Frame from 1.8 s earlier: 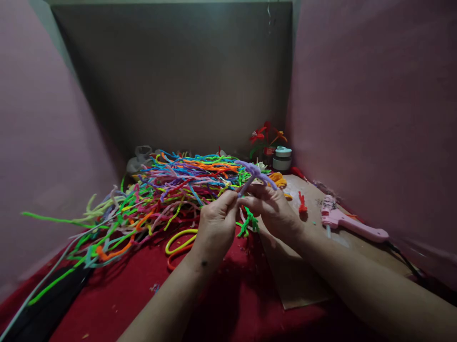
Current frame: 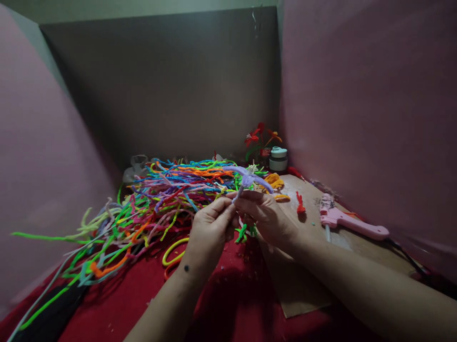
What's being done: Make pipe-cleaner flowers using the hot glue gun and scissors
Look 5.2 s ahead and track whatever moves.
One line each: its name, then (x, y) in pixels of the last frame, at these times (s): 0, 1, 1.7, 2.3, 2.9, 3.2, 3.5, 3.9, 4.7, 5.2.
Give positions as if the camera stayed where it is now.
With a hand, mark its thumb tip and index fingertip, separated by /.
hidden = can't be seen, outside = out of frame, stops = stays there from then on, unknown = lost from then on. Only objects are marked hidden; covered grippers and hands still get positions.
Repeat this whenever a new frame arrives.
right hand: (235, 201)/(229, 200) (241, 201)/(236, 204) (238, 203)/(236, 201) (238, 205)/(233, 201) (240, 203)/(233, 200) (239, 207)/(234, 202) (240, 203)/(235, 200) (237, 202)/(235, 198) (240, 198)/(238, 196) (240, 199)/(232, 199)

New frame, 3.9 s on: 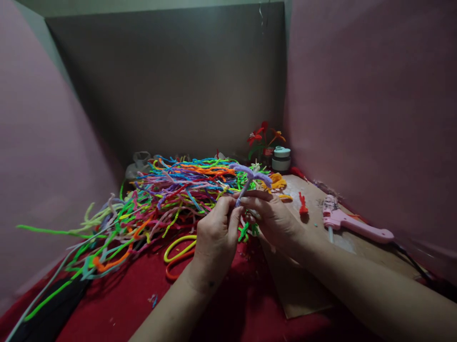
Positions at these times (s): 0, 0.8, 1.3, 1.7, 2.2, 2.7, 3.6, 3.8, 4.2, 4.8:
left hand: (241, 209)/(243, 211) (243, 204)/(238, 212) (242, 205)/(244, 208) (246, 208)/(248, 209) (244, 202)/(240, 216) (241, 206)/(243, 210) (245, 208)/(244, 208) (242, 209)/(246, 209) (242, 207)/(244, 212) (241, 200)/(240, 211)

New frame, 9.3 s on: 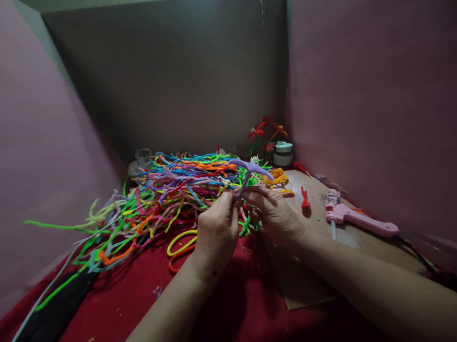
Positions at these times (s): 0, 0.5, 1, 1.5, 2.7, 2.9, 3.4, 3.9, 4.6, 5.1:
left hand: (239, 203)/(241, 204) (242, 196)/(240, 207) (241, 197)/(245, 204) (240, 204)/(248, 205) (246, 205)/(248, 212) (241, 202)/(246, 210) (242, 199)/(242, 205) (241, 204)/(244, 208) stops

